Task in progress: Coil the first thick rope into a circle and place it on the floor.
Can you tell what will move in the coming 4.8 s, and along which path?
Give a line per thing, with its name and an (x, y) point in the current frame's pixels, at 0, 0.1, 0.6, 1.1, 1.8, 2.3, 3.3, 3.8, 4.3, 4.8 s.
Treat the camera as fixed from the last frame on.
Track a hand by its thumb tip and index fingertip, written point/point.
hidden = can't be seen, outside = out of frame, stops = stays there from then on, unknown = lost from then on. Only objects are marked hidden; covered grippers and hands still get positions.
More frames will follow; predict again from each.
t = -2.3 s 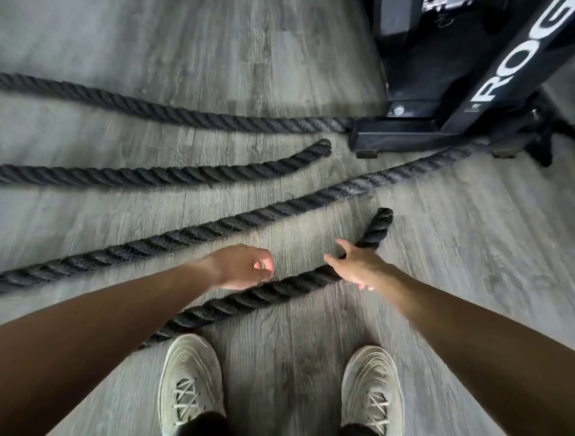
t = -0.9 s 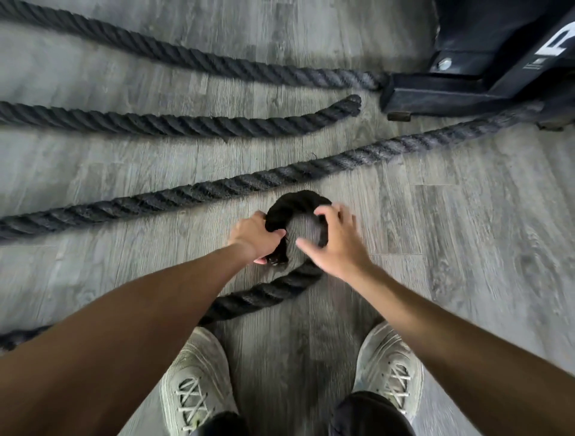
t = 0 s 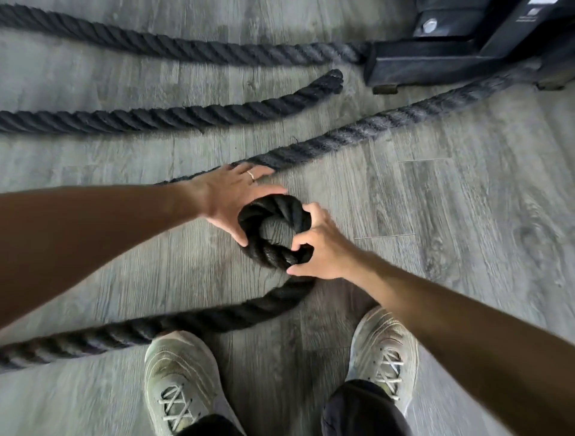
thick black rope: (280, 209) (302, 199) (303, 226) (302, 229) (311, 243) (294, 210) (291, 202) (305, 256) (297, 225) (312, 243)
left hand: (253, 248)/(287, 185) (255, 251)/(296, 201) (273, 233)/(280, 219) (232, 224)/(281, 215) (248, 256)/(285, 232) (305, 271)/(289, 246) (323, 280)/(300, 236) (235, 282)/(278, 238) (274, 301)/(268, 245) (232, 283)/(278, 241)
right hand: (294, 271)/(301, 257) (315, 259)/(318, 246) (326, 221)/(331, 186) (312, 207)/(340, 197) (303, 226)/(296, 169) (310, 233)/(347, 220) (306, 230)/(346, 199) (310, 222)/(301, 172) (310, 241)/(352, 211) (323, 218)/(315, 168)

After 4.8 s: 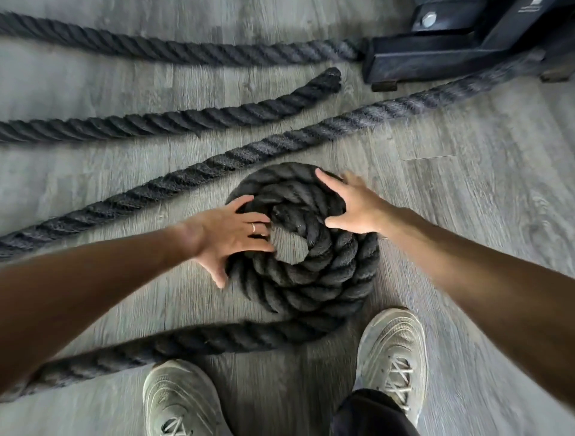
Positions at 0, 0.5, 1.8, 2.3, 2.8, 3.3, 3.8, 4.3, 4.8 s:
thick black rope: (314, 247) (295, 241) (312, 221) (291, 246) (292, 233) (288, 235) stops
left hand: (233, 291)/(279, 245) (255, 300)/(267, 241) (273, 302)/(289, 228) (209, 265)/(264, 202) (225, 270)/(260, 201) (273, 296)/(267, 231) (214, 192)/(206, 174) (218, 266)/(196, 251) (203, 201)/(198, 191)
right hand: (324, 220)/(315, 170) (317, 239)/(352, 211) (327, 232)/(355, 207) (331, 215)/(342, 183) (329, 230)/(356, 201) (340, 201)/(327, 184) (344, 237)/(378, 217) (338, 185)/(357, 164) (352, 263)/(376, 238)

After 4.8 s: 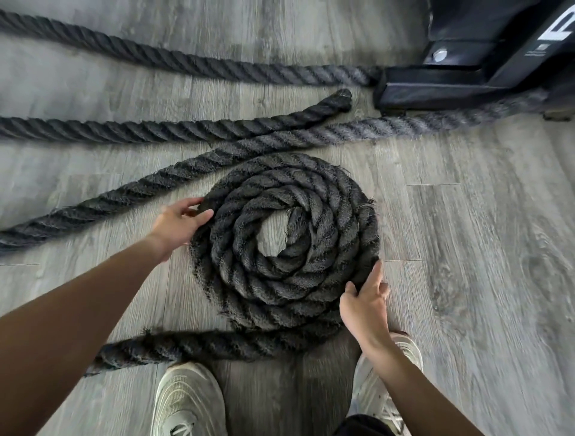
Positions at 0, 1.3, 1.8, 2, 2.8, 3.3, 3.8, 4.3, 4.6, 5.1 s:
thick black rope: (292, 252) (288, 264) (286, 267) (286, 260) (292, 266) (293, 267) (295, 264) (289, 249) (288, 250) (290, 245)
left hand: (210, 211)/(206, 201) (215, 276)/(195, 250) (197, 211)/(190, 201) (197, 214)/(189, 207) (205, 207)/(199, 193) (213, 272)/(193, 253) (209, 203)/(192, 188) (204, 265)/(183, 252) (203, 204)/(190, 194) (202, 264)/(182, 251)
right hand: (354, 283)/(378, 260) (365, 212)/(374, 200) (363, 275)/(386, 258) (372, 255)/(389, 236) (372, 271)/(395, 258) (369, 194)/(378, 186) (373, 263)/(396, 243) (369, 198)/(379, 191) (378, 265)/(398, 246) (376, 200)/(388, 194)

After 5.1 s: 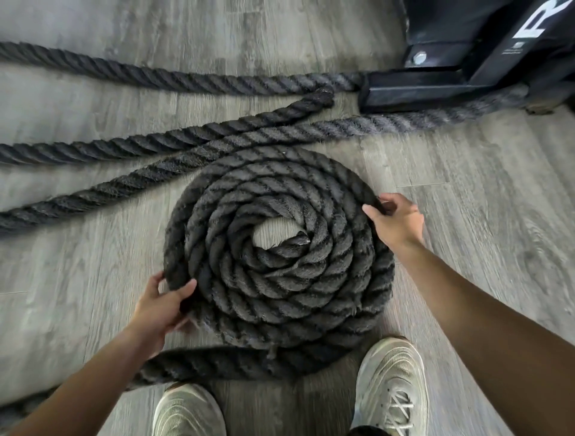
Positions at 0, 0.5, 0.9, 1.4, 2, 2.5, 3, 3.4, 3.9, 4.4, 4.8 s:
thick black rope: (283, 255) (284, 255) (285, 257) (286, 259) (292, 261) (290, 261) (288, 265) (289, 265) (281, 265) (280, 262) (272, 264)
left hand: (195, 281)/(175, 269) (184, 237)/(170, 214) (199, 291)/(172, 260) (189, 226)/(179, 204) (205, 289)/(179, 256) (193, 228)/(186, 200) (197, 279)/(168, 253) (187, 224)/(172, 205) (182, 274)/(150, 250) (177, 251)/(162, 216) (187, 279)/(150, 243)
right hand: (367, 204)/(378, 197) (375, 273)/(396, 259) (375, 208)/(386, 199) (375, 287)/(401, 265) (378, 205)/(384, 182) (386, 269)/(405, 237) (378, 207)/(391, 200) (391, 260)/(408, 240) (380, 210)/(388, 193) (390, 240)/(405, 221) (385, 215)/(396, 195)

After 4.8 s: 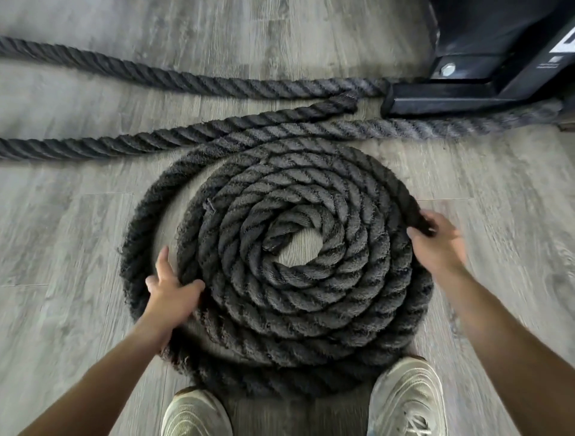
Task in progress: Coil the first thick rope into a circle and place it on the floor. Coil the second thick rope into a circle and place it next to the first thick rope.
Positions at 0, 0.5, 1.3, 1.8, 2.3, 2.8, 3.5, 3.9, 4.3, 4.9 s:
thick black rope: (287, 272) (287, 269) (296, 266) (348, 257) (348, 257) (406, 258) (452, 244) (504, 240) (521, 233) outside
left hand: (202, 283)/(168, 245) (195, 260)/(187, 216) (210, 251)/(187, 222) (279, 299)/(264, 281) (283, 238)/(275, 202) (362, 305)/(349, 266) (424, 314)/(457, 250) (471, 281)/(492, 233) (470, 272)/(478, 244) (493, 275)/(517, 247)
right hand: (406, 229)/(418, 209) (415, 263)/(431, 241) (361, 265)/(404, 247) (444, 215)/(465, 199) (407, 264)/(444, 240) (496, 218)/(491, 199) (552, 269)/(561, 250) (520, 303)/(562, 286) (546, 331)/outside outside

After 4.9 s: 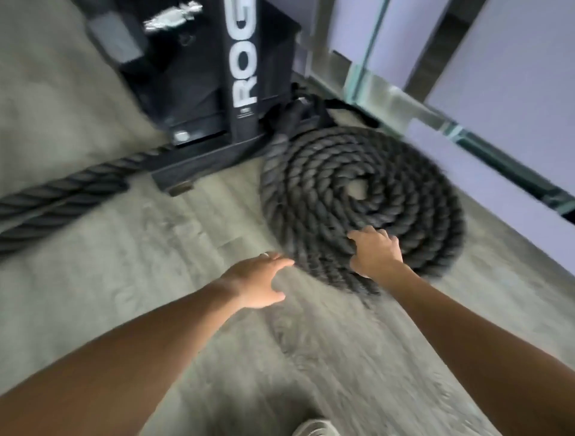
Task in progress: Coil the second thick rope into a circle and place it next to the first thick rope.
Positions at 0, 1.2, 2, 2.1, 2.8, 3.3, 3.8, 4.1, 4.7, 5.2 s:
thick black rope: (359, 207) (300, 238) stops
thick black rope: (63, 207) outside outside outside outside (108, 435) (124, 418) (124, 413) (166, 431) (160, 416)
left hand: (273, 292)/(284, 257) (15, 341)/(1, 320) (84, 430)/(81, 388) (110, 435)/(114, 401) outside/(121, 393) outside/(116, 393) outside/(106, 402) outside/(123, 408) outside/(87, 434) (184, 435)/(168, 406)
right hand: (344, 263)/(339, 237) (19, 283)/(63, 248) (194, 308)/(136, 330) (182, 322)/(128, 340) (148, 397)/(146, 312) (169, 411)/(169, 388) (168, 355)/(169, 327) (140, 366)/(174, 312) (151, 376)/(123, 322) (183, 341)/(179, 300)

